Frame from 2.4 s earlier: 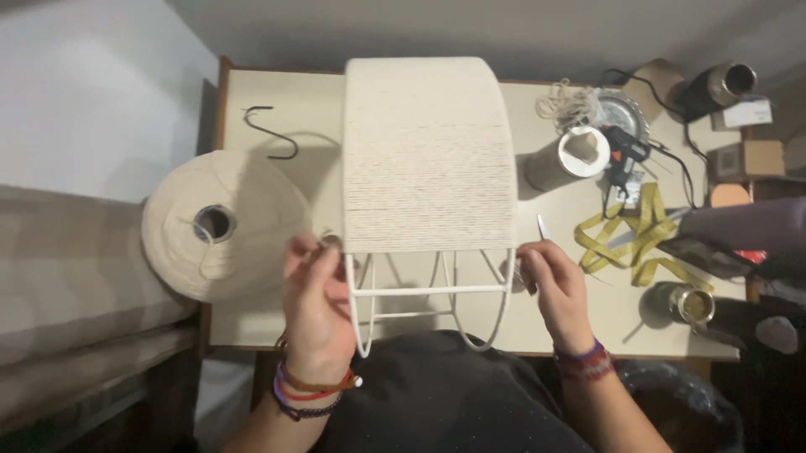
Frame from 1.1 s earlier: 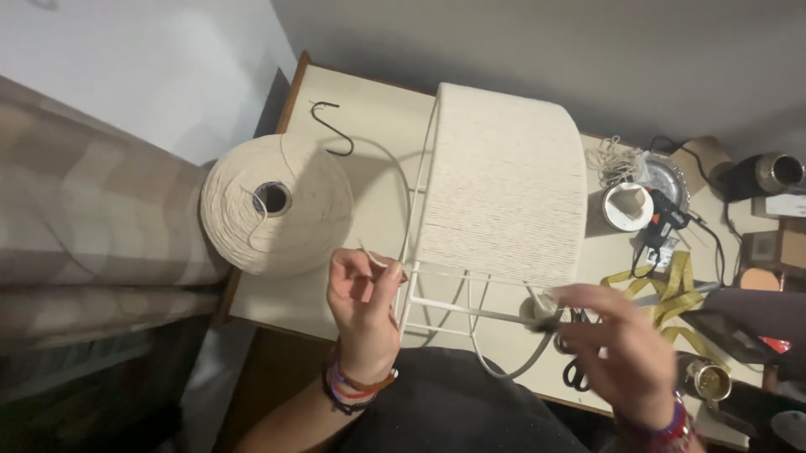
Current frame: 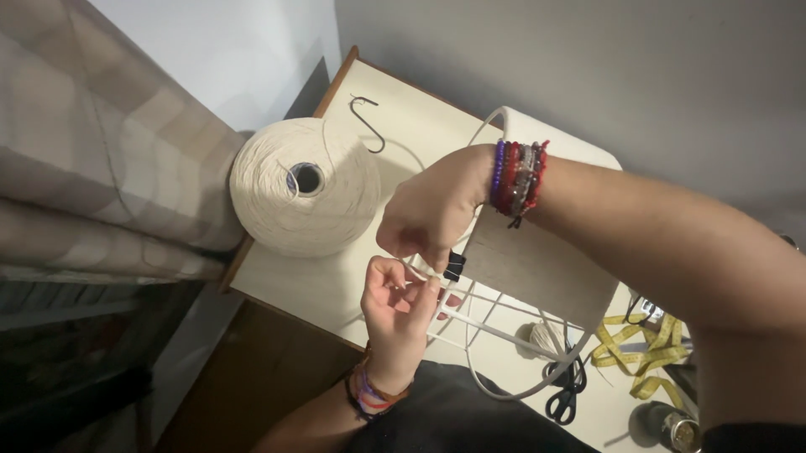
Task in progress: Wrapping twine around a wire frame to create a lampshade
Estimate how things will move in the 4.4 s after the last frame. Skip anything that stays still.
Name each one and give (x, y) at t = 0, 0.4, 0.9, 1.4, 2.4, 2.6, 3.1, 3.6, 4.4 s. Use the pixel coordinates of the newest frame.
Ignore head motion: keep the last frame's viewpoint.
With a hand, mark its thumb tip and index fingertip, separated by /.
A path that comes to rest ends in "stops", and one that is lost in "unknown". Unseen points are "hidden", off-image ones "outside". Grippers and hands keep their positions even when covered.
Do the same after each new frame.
wire lampshade frame partly wrapped in twine: (529, 258) (528, 252) (548, 221) stops
black binder clip: (453, 266) (491, 193) stops
large black-handled scissors: (567, 362) (567, 362) (567, 362) (567, 362) (567, 362) (567, 362) (567, 362) (599, 347) (551, 378)
left hand: (435, 280)/(405, 289) (431, 278)/(407, 283) (465, 287)/(445, 296) (540, 371)/(526, 359) (558, 285)/(558, 278) (559, 285)/(559, 278) (534, 292)/(539, 286) (518, 305)/(520, 296) (468, 333)/(468, 327)
right hand: (439, 265)/(427, 247) (465, 249)/(456, 222) (594, 346)/(577, 360) (669, 339)/(654, 349) (644, 342)/(624, 360) (636, 340)/(615, 353) (570, 370)/(582, 348) (577, 374)/(596, 361) (524, 426)/(513, 357)

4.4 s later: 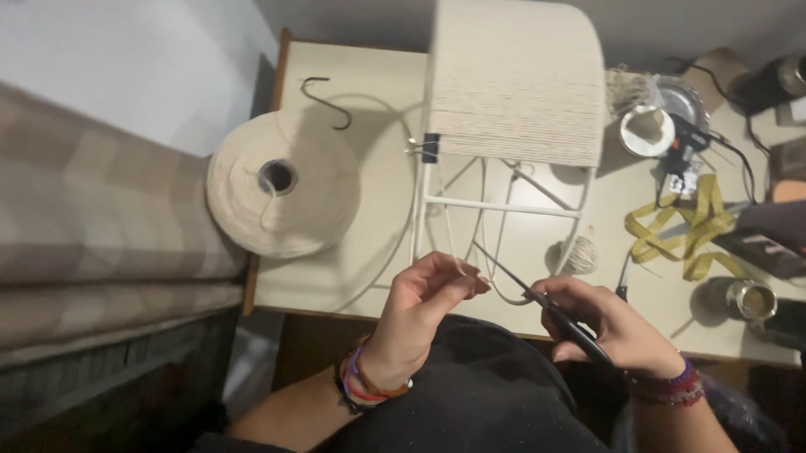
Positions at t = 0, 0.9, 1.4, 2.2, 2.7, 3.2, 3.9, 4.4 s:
large black-handled scissors: (544, 302) (486, 308) (486, 285) (501, 285) (647, 294) (655, 278) (708, 232) (708, 232)
small ball of cream twine: (578, 254) (578, 254) (578, 254) (578, 254) (578, 254) (578, 254) (616, 262) (757, 300)
left hand: (471, 283)/(470, 277) (443, 277)/(422, 261) (446, 276)/(424, 257) (448, 274)/(422, 259) (533, 298)/(517, 289) (668, 305)/(671, 297) (668, 276)/(676, 272) (718, 263)/(745, 239)
right hand: (553, 361)/(530, 295) (538, 361)/(503, 308) (533, 352)/(513, 296) (535, 346)/(519, 290) (590, 329)/(592, 294) (612, 309)/(628, 278) (611, 275)/(624, 242) (788, 322)/(752, 264)

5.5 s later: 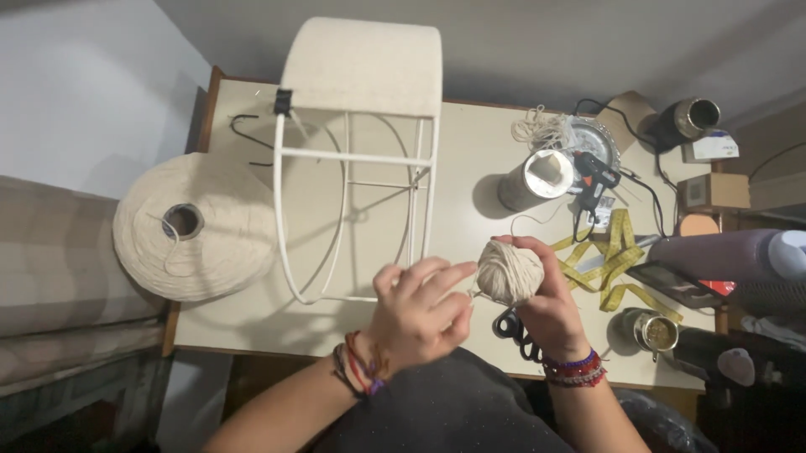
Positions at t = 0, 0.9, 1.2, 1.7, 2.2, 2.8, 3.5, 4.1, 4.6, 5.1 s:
small ball of cream twine: (510, 272) (507, 305) (507, 310) (527, 322) (523, 306) (528, 290) (496, 265) (498, 267) stops
left hand: (467, 304)/(460, 306) (506, 333)/(504, 322) (495, 334)/(478, 338) (504, 329)/(535, 312) (497, 324)/(496, 314) (495, 304)/(474, 317) (464, 248)/(438, 207) (478, 317)/(497, 273) (490, 327)/(563, 288) (450, 296)/(458, 275)
right hand: (523, 299)/(516, 241) (532, 307)/(524, 273) (524, 319)/(514, 268) (540, 331)/(548, 282) (533, 306)/(549, 284) (537, 317)/(544, 268) (492, 277)/(504, 249) (502, 288)/(477, 265) (489, 289)/(464, 285) (500, 273)/(486, 282)

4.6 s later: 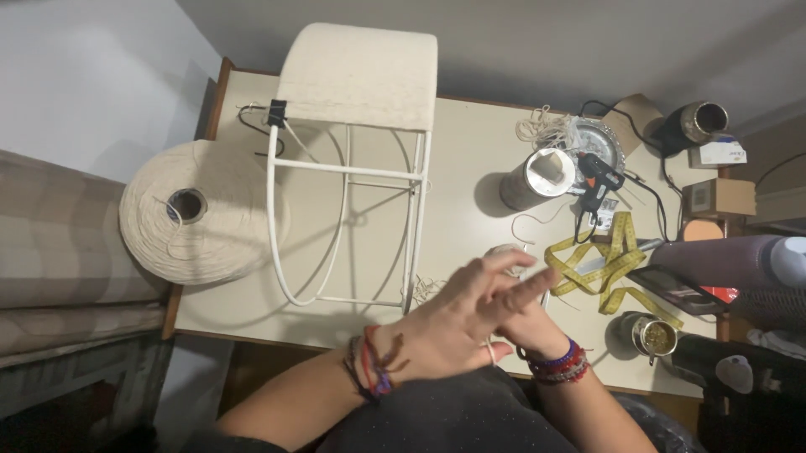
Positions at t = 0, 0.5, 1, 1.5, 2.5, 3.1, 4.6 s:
wire lampshade frame partly wrapped in twine: (353, 151) (353, 151) (353, 151) (340, 178) (362, 184) stops
left hand: (485, 320)/(555, 278) (445, 286)/(454, 265) (428, 283)/(434, 276) (310, 242)/(316, 231) (378, 222)/(374, 211) (307, 228)/(307, 208) (239, 243)/(240, 235)
right hand: (486, 282)/(462, 278) (498, 267)/(484, 276) (468, 216)/(455, 211) (412, 194)/(403, 200) (404, 249)/(409, 212) (373, 235)/(369, 232) (262, 229)/(267, 230)

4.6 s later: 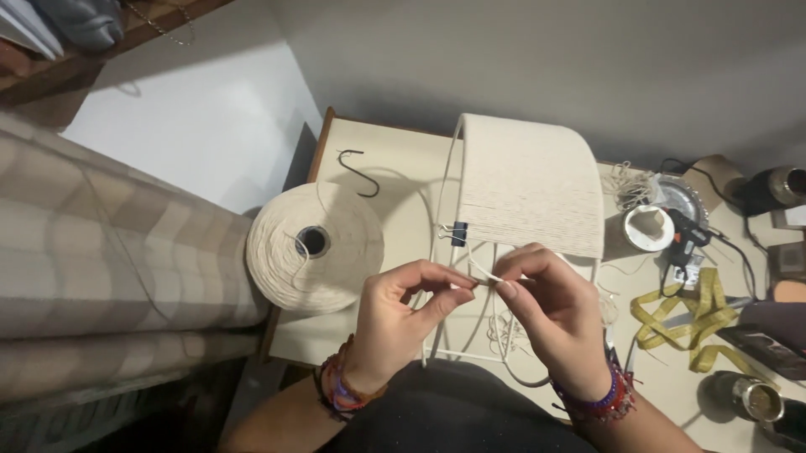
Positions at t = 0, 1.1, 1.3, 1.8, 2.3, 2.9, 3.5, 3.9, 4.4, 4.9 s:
left hand: (472, 295)/(470, 288) (452, 265)/(453, 260) (457, 266)/(459, 257) (459, 272)/(465, 251) (441, 239)/(438, 230) (440, 263)/(439, 254) (438, 248)/(451, 258) (463, 260)/(466, 241) (479, 260)/(470, 268) (471, 261)/(462, 260)
right hand: (501, 285)/(499, 286) (459, 278)/(459, 274) (469, 277)/(465, 278) (477, 272)/(470, 273) (477, 259)/(477, 251) (480, 246)/(467, 239) (475, 257)/(465, 258) (468, 260)/(464, 256) (470, 257)/(472, 258) (478, 262)/(477, 245)

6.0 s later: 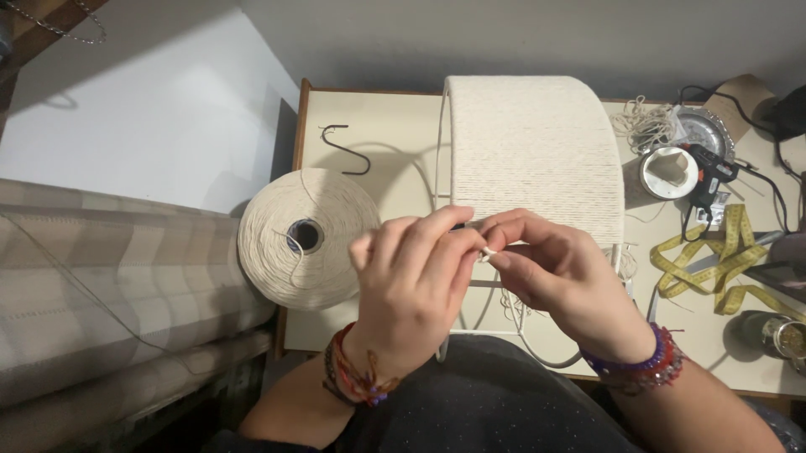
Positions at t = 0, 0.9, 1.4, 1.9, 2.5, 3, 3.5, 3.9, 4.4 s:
left hand: (479, 243)/(478, 238) (467, 247)/(461, 250) (459, 249)/(453, 254) (439, 251)/(453, 249) (453, 268)/(448, 260) (460, 269)/(461, 264) (470, 289)/(474, 262) (464, 290)/(443, 274) (459, 298)/(442, 260)
right hand: (494, 258)/(487, 256) (482, 266)/(482, 261) (479, 266)/(477, 263) (474, 264)/(466, 261) (472, 272)/(467, 271) (470, 273)/(466, 272) (465, 281)/(462, 282) stops

